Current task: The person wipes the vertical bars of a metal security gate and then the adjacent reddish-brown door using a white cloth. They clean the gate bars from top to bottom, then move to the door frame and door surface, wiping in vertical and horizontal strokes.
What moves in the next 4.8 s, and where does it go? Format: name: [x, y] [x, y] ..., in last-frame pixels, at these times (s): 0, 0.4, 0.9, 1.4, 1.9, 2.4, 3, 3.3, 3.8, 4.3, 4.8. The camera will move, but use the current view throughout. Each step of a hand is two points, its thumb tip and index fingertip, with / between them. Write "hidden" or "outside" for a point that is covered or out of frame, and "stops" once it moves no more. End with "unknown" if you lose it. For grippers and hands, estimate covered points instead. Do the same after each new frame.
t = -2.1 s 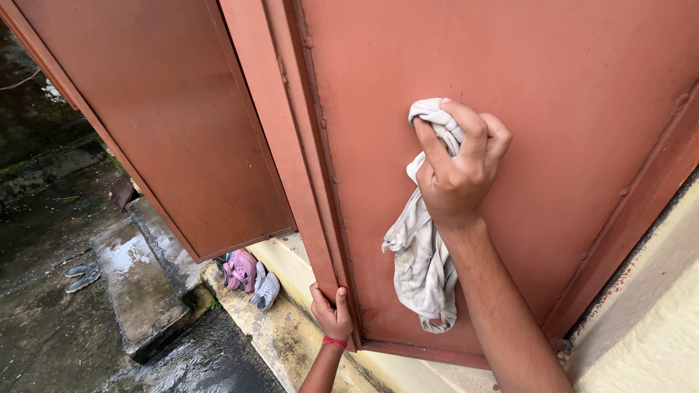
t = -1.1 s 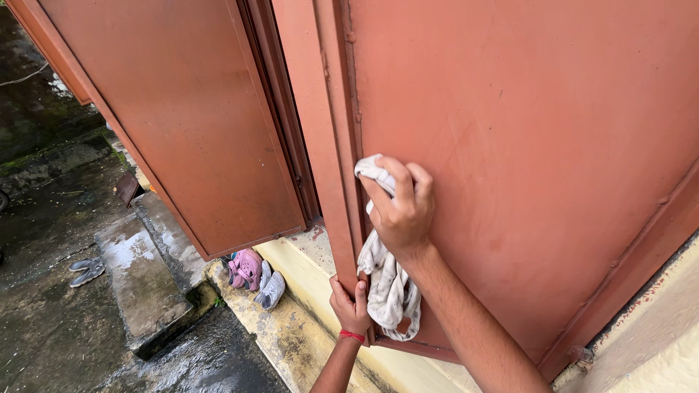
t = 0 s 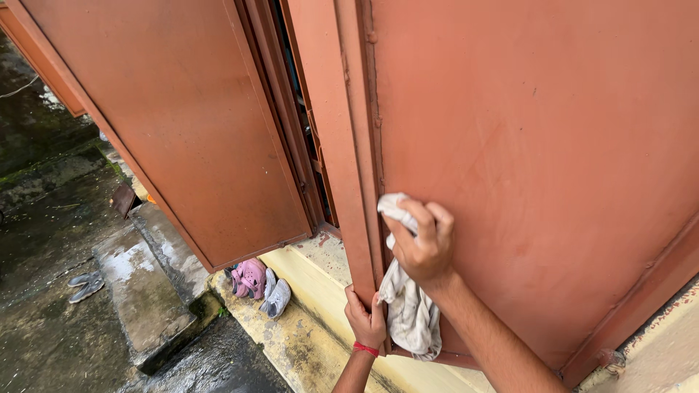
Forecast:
white cloth rag: [407, 286] [421, 218] [427, 305] [466, 176] [462, 254] [434, 274] [407, 217] [406, 302] [438, 169] [415, 299] [474, 210]
reddish-brown metal shutter door: [502, 175] [509, 169] [522, 173] [537, 166] [535, 172] [532, 165] [521, 179] [512, 182] [515, 181] [510, 185] [515, 174]
left hand: [377, 291]/[366, 285] [377, 289]/[366, 286] [377, 251]/[367, 242] [400, 165]/[374, 167] [399, 164]/[376, 167] [396, 166]/[376, 165] [362, 189]/[361, 188] [346, 185]/[361, 185] [345, 186]/[361, 188] [347, 185]/[362, 189] [353, 183]/[365, 196]
right hand: [399, 220]/[387, 212] [411, 137]/[394, 123] [407, 245]/[397, 237] [495, 77]/[470, 65] [454, 177]/[435, 167] [424, 212]/[414, 207] [419, 131]/[399, 113] [410, 243]/[399, 235] [447, 73]/[428, 49] [411, 238]/[406, 239] [514, 124]/[487, 102]

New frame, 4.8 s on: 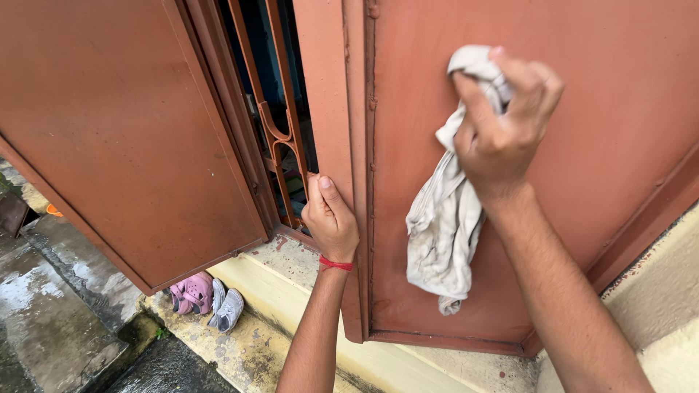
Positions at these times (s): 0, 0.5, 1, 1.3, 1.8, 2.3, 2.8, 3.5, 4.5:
white cloth rag: [450, 196] [479, 243] [477, 302] [512, 236] [473, 296] [556, 194] [514, 272] [507, 288] [556, 240]
reddish-brown metal shutter door: [486, 158] [501, 168] [506, 172] [509, 160] [506, 161] [503, 161] [507, 162] [504, 158] [506, 167]
left hand: [324, 177]/[336, 191] [327, 175]/[335, 190] [369, 180]/[336, 182] [370, 180]/[338, 184] [373, 181]/[342, 182] [370, 177]/[340, 182] [372, 162]/[341, 172] [377, 158]/[348, 160] [378, 164]/[347, 174]
right hand: [483, 109]/[459, 87] [495, 168]/[477, 160] [457, 233]/[454, 228] [528, 147]/[512, 142] [487, 240]/[473, 229] [644, 91]/[625, 68] [560, 213]/[547, 193] [557, 232]/[547, 216] [664, 164]/[674, 137]

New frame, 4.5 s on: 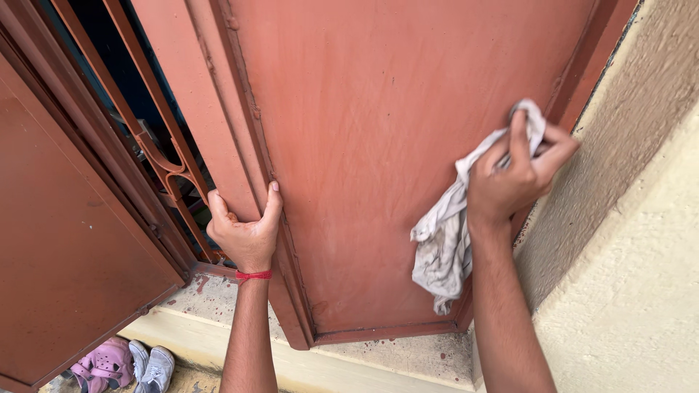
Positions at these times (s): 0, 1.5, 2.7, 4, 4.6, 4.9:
white cloth rag: [451, 221] [342, 255] [388, 240] [342, 236] [329, 155] [367, 224]
reddish-brown metal shutter door: [393, 164] [405, 149] stops
left hand: [273, 183]/[241, 200] [401, 227]/[413, 192] [417, 212]/[385, 175] [385, 206]/[416, 190] [324, 82]/[323, 21] [394, 180]/[391, 136]
right hand: [515, 138]/[516, 115] [459, 186]/[471, 160] stops

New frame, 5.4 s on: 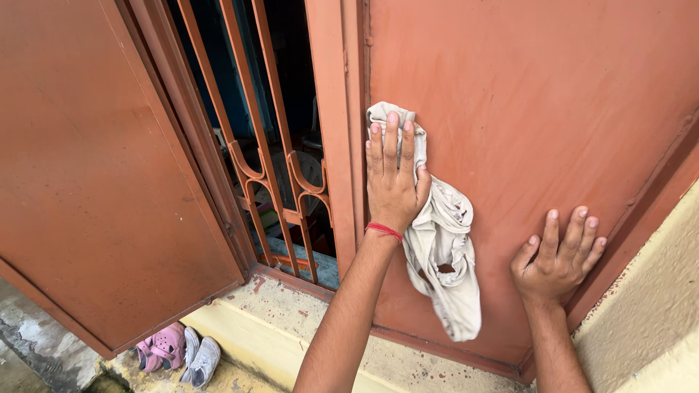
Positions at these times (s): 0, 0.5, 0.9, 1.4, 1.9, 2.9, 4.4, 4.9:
white cloth rag: [433, 222] [386, 264] [361, 209] [366, 231] [385, 220] [443, 249] [485, 266] [458, 286]
left hand: [420, 168]/[412, 128] [373, 227]/[369, 206] [354, 144]/[341, 111] [356, 185]/[347, 157] [384, 162]/[385, 131] [463, 197]/[460, 165] [527, 222]/[565, 201] [503, 263]/[543, 253]
right hand: [538, 235]/[555, 209] [533, 240]/[550, 213] [532, 243]/[549, 214] [524, 258]/[541, 233] [520, 269]/[538, 243] [520, 267]/[536, 244] [515, 275]/[539, 267] [505, 294]/[528, 293]

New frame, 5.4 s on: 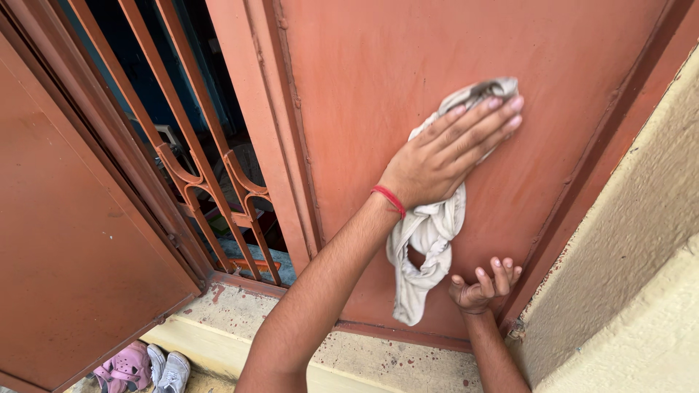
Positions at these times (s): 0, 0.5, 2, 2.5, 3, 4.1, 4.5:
white cloth rag: [437, 207] [406, 277] [377, 260] [341, 313] [285, 328] outside outside
reddish-brown metal shutter door: [437, 164] [437, 164] [437, 164] [437, 164] [427, 189] outside outside
left hand: [471, 147]/[514, 116] [447, 259]/[485, 258] [381, 219]/[401, 194] [349, 288]/[366, 267] [293, 288]/[291, 245] outside outside
right hand: [455, 274]/[478, 267] [459, 278]/[480, 268] [459, 347]/[474, 342] [406, 328]/[411, 319] [318, 313]/[327, 297] outside outside

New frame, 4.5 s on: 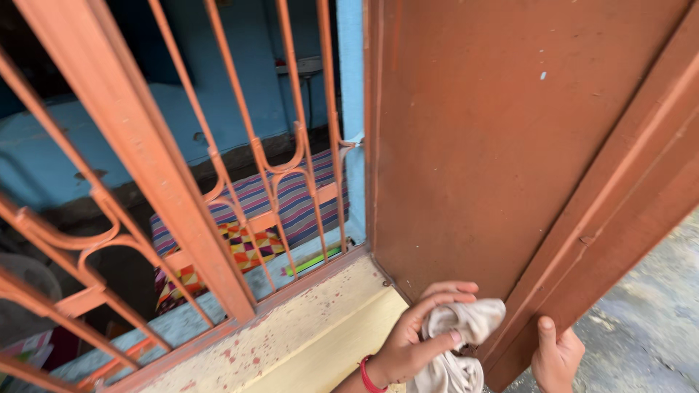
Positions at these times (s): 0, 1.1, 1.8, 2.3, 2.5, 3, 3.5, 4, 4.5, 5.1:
white cloth rag: [457, 347] [479, 157] [448, 116] [439, 109] [448, 100] [430, 140] [459, 166] [518, 172] [533, 188] [492, 175]
reddish-brown metal shutter door: [508, 164] [523, 122] stops
left hand: [455, 337]/[470, 304] [573, 139]/[584, 83] [517, 101]/[543, 63] [481, 24]/outside [482, 6]/outside [445, 66]/[447, 32] [491, 102]/[503, 62] [511, 82]/[514, 37] [419, 75]/[434, 17] [412, 78]/[425, 19]
right hand: [547, 322]/[542, 306] [644, 222]/outside [625, 33]/outside [615, 48]/outside [615, 51]/outside [611, 53]/outside [609, 58]/[640, 6] [583, 73]/[623, 28] [532, 120]/[501, 98] [488, 100]/[483, 87]

